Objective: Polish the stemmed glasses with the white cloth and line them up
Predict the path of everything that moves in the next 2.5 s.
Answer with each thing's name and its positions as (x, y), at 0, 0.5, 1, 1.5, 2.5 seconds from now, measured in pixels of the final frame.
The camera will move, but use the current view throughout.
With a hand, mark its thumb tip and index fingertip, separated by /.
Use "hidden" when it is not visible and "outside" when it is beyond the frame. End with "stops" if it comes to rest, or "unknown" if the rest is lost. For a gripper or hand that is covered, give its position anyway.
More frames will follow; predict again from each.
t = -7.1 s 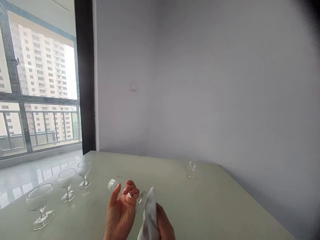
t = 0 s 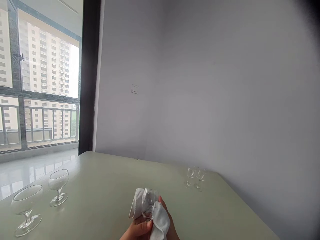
white cloth: (157, 219) (153, 218) (156, 217) (148, 216) (154, 211)
clear stemmed glass: (150, 203) (149, 201) (150, 200) (141, 195) (125, 195)
left hand: (153, 220)/(154, 228) (156, 215)/(156, 209) (144, 205)/(140, 194) (150, 194)/(150, 198) (129, 192)/(130, 191)
right hand: (158, 196)/(147, 212) (159, 204)/(151, 213) (156, 203)/(153, 209) (146, 223)/(144, 213) (152, 207)/(149, 206)

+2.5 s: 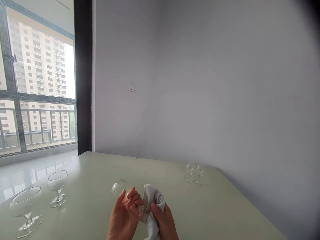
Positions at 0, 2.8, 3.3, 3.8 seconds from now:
white cloth: (154, 208) (137, 223) hidden hidden
clear stemmed glass: (125, 194) (207, 176) stops
clear stemmed glass: (58, 187) (58, 187) (58, 185) (112, 177)
left hand: (128, 191)/(130, 189) (94, 191)/(85, 191) (69, 182)/(55, 186) (110, 179)/(110, 178)

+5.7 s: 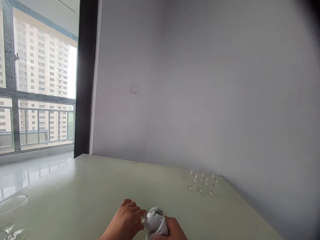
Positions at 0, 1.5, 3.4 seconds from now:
clear stemmed glass: (152, 219) (154, 217) (157, 201)
left hand: (144, 221)/(145, 222) (143, 216)/(145, 220) (151, 214)/(153, 208)
right hand: (151, 238)/(152, 229) (160, 237)/(154, 220) (162, 211)/(153, 211)

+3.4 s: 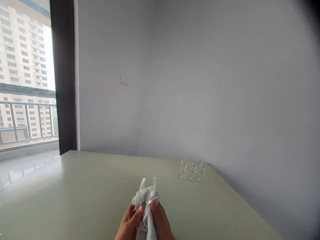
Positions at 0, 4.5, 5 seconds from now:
white cloth: (146, 212) (132, 232) (138, 219)
clear stemmed glass: (147, 193) (211, 175) (211, 175)
left hand: (142, 205)/(144, 199) outside (4, 226)/outside

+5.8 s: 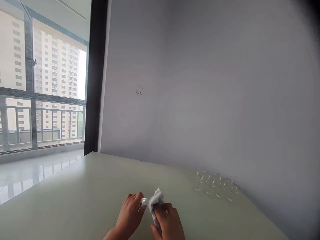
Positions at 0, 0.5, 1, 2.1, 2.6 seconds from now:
white cloth: (156, 202) (151, 222) (152, 223) (150, 226) (153, 222)
clear stemmed glass: (149, 202) (151, 210) (152, 217) (151, 218) (149, 226)
left hand: (142, 203)/(143, 204) (139, 210)/(149, 205) (139, 219)/(147, 216) (136, 211)/(142, 215) outside/(138, 234)
right hand: (156, 230)/(149, 208) (149, 226)/(146, 218) (147, 235)/(147, 234) (147, 238)/(146, 232) (158, 232)/(152, 233)

